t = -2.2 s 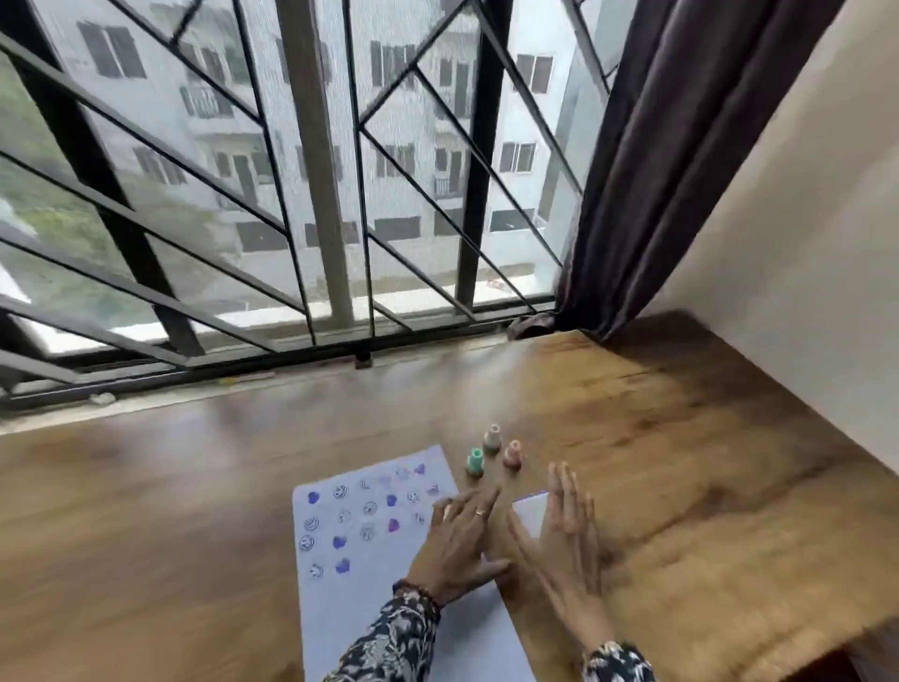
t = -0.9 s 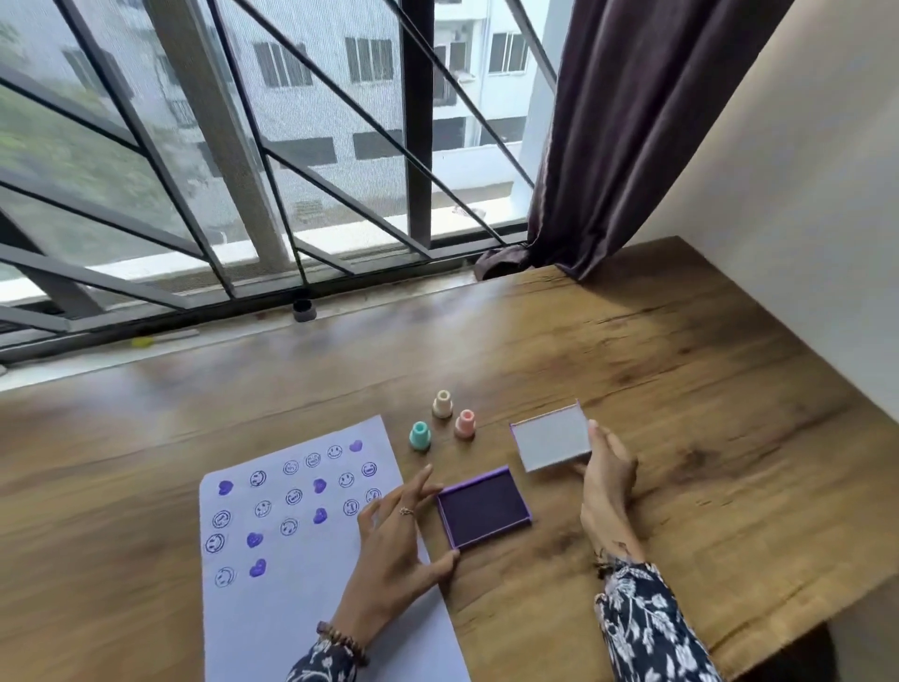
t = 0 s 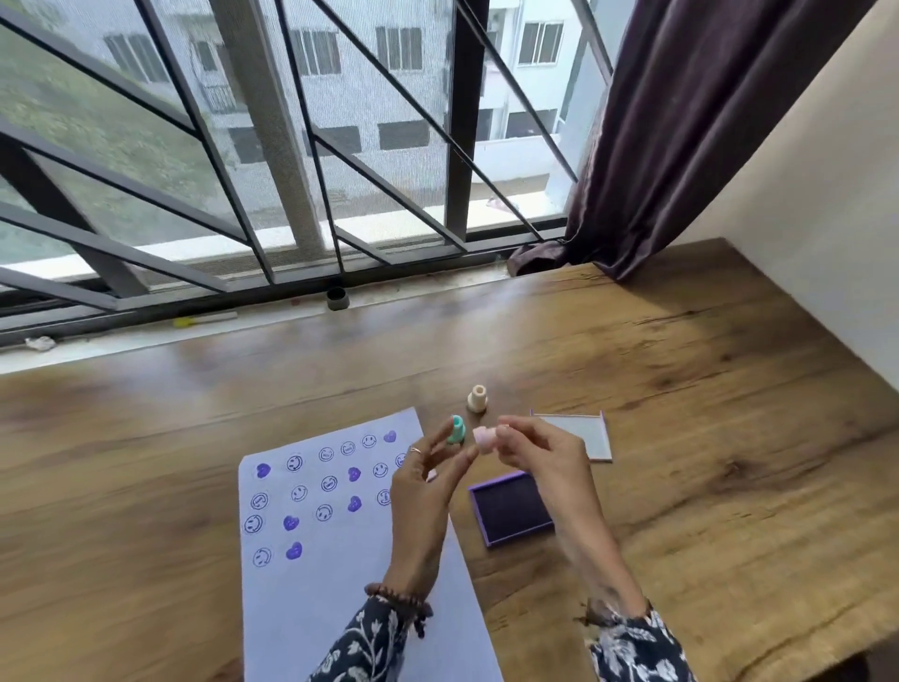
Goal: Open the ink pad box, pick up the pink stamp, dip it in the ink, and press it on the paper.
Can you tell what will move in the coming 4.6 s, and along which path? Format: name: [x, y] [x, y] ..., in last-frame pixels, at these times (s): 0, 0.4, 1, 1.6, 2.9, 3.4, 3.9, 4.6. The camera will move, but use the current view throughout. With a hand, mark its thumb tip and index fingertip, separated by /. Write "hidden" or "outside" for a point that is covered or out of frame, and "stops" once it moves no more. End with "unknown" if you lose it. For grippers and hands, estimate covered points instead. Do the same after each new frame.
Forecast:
pink stamp: [486, 439] [501, 466] [512, 495] [495, 496] [475, 492] [316, 545] [327, 537] [323, 520]
pink stamp cap: [479, 439] [487, 467] [417, 526] hidden hidden hidden [298, 538] [310, 545]
left hand: [475, 450]/[461, 422] [506, 479]/[499, 456] [419, 490]/[442, 493] [478, 490]/[470, 494] [461, 488]/[449, 475] [293, 544]/[279, 535] [345, 534]/[322, 514] [271, 508]/[283, 518]
right hand: [495, 428]/[492, 420] [517, 466]/[492, 458] [504, 492]/[510, 492] [497, 483]/[493, 498] [474, 481]/[470, 485] [311, 536]/[309, 541] [323, 541]/[319, 538] [327, 514]/[327, 514]

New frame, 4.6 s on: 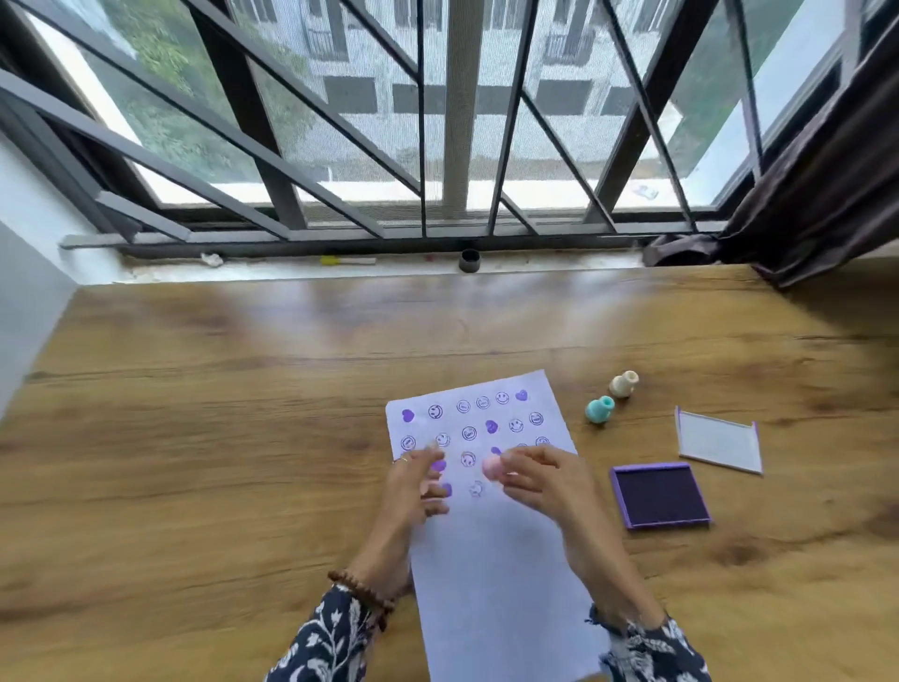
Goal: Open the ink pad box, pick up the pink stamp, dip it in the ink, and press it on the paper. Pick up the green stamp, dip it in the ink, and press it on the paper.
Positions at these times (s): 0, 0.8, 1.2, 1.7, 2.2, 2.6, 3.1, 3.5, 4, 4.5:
pink stamp: [494, 467] [555, 506] [624, 483] [643, 416] stops
green stamp: [600, 409] [600, 409] [600, 409] [600, 409] [601, 410] [651, 430] [689, 476] [668, 484] [660, 479] [611, 479]
pink stamp cap: [484, 487] [540, 503] [631, 489] hidden hidden hidden hidden hidden hidden hidden
green stamp cap: hidden hidden hidden hidden hidden [638, 427] [590, 456] hidden hidden hidden
left hand: [435, 446]/[447, 457] [542, 498]/[555, 454] [644, 495]/[651, 431] [602, 430]/[584, 388] [606, 416]/[600, 396] [649, 444]/[647, 410] [606, 434]/[606, 434] [619, 462]/[622, 486] [654, 474]/[679, 468] [651, 485]/[654, 480]
right hand: [498, 463]/[498, 463] [572, 535]/[569, 512] [659, 493]/[648, 475] [654, 405]/[660, 407] [626, 413]/[640, 393] [659, 424]/[639, 415] [710, 473]/[698, 466] [679, 479]/[674, 466] [665, 477]/[653, 470] [676, 490]/[667, 488]

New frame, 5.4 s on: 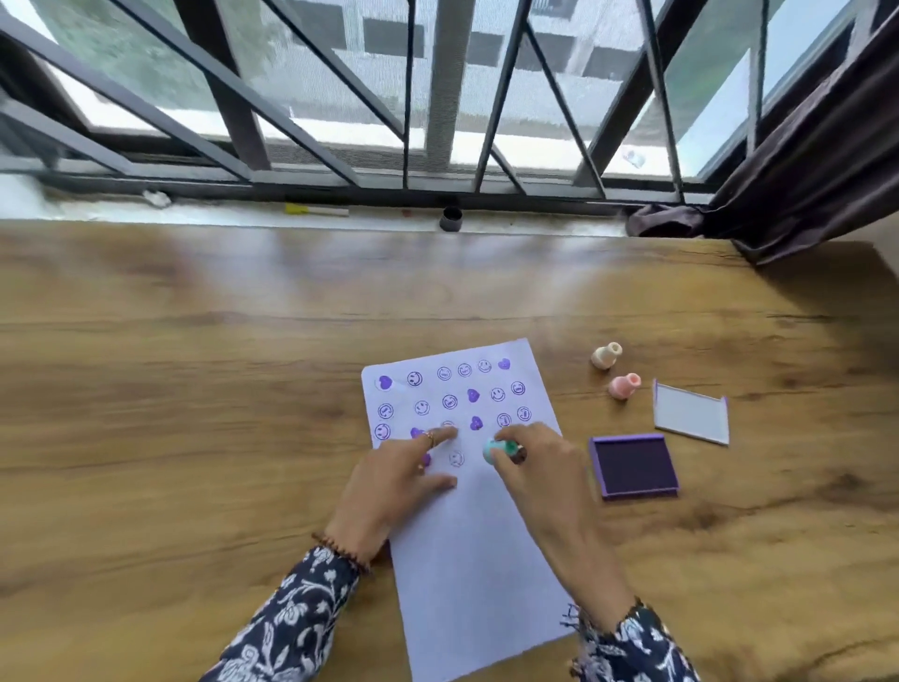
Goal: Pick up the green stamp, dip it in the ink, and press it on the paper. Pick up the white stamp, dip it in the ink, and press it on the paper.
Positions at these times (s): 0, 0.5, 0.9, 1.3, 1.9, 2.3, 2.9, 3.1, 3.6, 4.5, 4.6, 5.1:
green stamp: [500, 450] [483, 452] [480, 455] [532, 428] [530, 477] [564, 463] [599, 419] [612, 395] [606, 391] stops
white stamp: [605, 356] [605, 356] [605, 356] [605, 356] [605, 356] [605, 356] [605, 356] [605, 356] [602, 352] [693, 462] [691, 466] [658, 470]
green stamp cap: hidden hidden hidden [402, 447] [507, 474] [553, 464] hidden hidden hidden hidden hidden hidden
white stamp cap: hidden hidden hidden hidden hidden hidden hidden hidden hidden [628, 452] [601, 448] hidden
left hand: [458, 476]/[461, 422] [459, 470]/[458, 416] [460, 473]/[459, 419] [444, 426]/[448, 423] [515, 427]/[540, 407] [554, 406]/[587, 404] [597, 403]/[616, 388] [592, 379]/[598, 356] [603, 355]/[610, 340] [643, 471]/[639, 437] [622, 464]/[617, 437] [572, 438]/[602, 453]
right hand: [497, 437]/[495, 426] [478, 469]/[482, 457] [479, 471]/[483, 461] [536, 424]/[529, 419] [529, 483]/[523, 461] [569, 479]/[567, 451] [591, 415]/[588, 407] [611, 393]/[617, 376] [624, 368]/[653, 347] [709, 458]/[682, 464] [712, 467]/[683, 459] [654, 461]/[649, 458]

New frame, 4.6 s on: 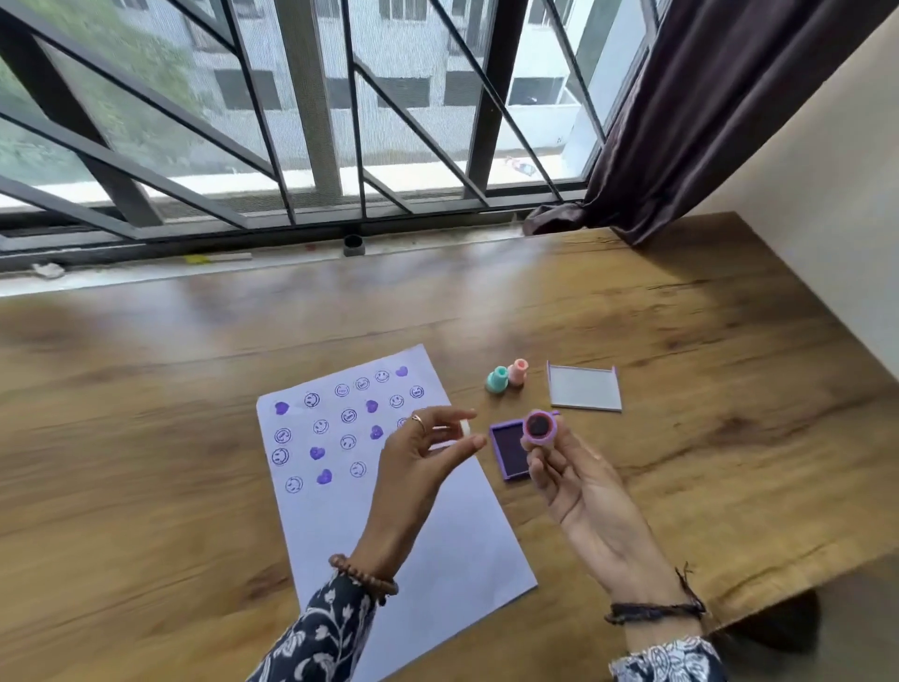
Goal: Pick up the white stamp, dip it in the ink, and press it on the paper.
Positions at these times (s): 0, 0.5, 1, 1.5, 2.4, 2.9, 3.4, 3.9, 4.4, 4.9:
white stamp: [539, 427] [539, 442] [555, 398] [531, 438] [413, 414] [415, 449] [455, 428] [407, 476] [430, 479] [469, 434]
white stamp cap: [465, 427] hidden hidden hidden hidden hidden hidden [381, 490] [415, 486] [457, 437]
left hand: [486, 439]/[478, 415] [458, 428]/[485, 435] [527, 456]/[508, 403] [525, 454]/[504, 398] [393, 469]/[375, 414] [391, 464]/[370, 408] [390, 462]/[374, 418] [386, 442]/[409, 414] [395, 403]/[460, 403] [478, 431]/[485, 410]
right hand: [558, 424]/[533, 423] [535, 435]/[531, 432] [561, 391]/[552, 396] [533, 425]/[526, 432] [407, 405]/[406, 399] [409, 447]/[405, 441] [442, 427]/[443, 420] [395, 475]/[397, 468] [427, 489]/[416, 466] [465, 432]/[463, 422]

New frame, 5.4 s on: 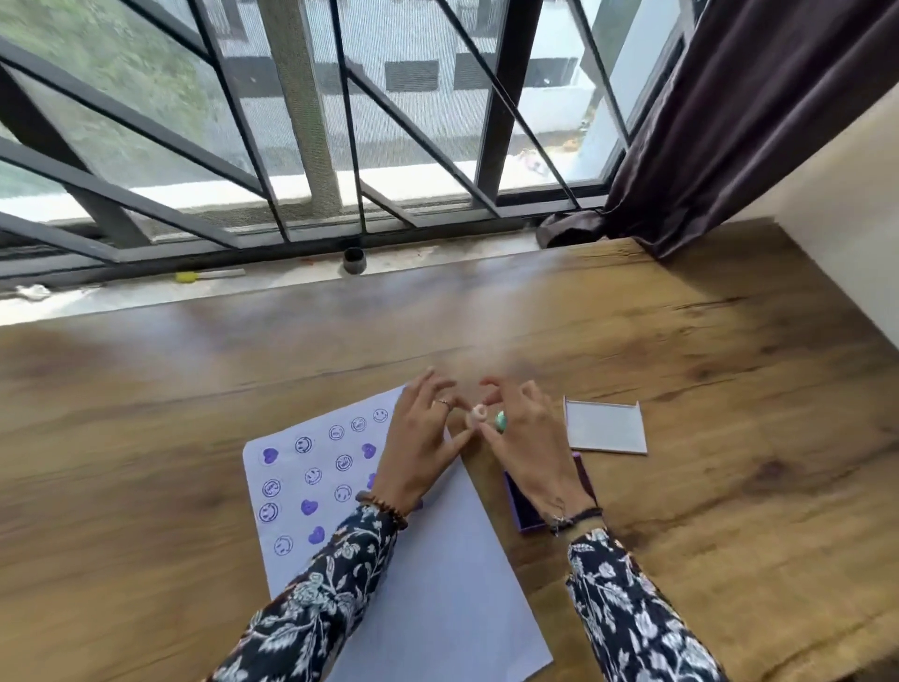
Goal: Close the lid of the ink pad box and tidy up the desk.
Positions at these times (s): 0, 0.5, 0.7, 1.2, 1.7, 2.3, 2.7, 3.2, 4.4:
white ink pad lid: [605, 426] [605, 426] [602, 422] [608, 472] [573, 529] [558, 504] [548, 496] [553, 506] [552, 509]
left hand: [471, 425]/[461, 404] [543, 532]/[524, 474] [546, 534]/[527, 453] [606, 542]/[571, 421] [574, 571]/[563, 469] [532, 540]/[512, 424] [523, 525]/[504, 419] [525, 525]/[495, 418] [520, 524]/[492, 417]
right hand: [476, 411]/[479, 378] [576, 421]/[621, 410] [549, 423]/[624, 399] [652, 454]/[593, 438] [551, 531]/[599, 482] [521, 516]/[601, 476] [511, 505]/[595, 462] [510, 517]/[597, 466] [511, 516]/[603, 469]

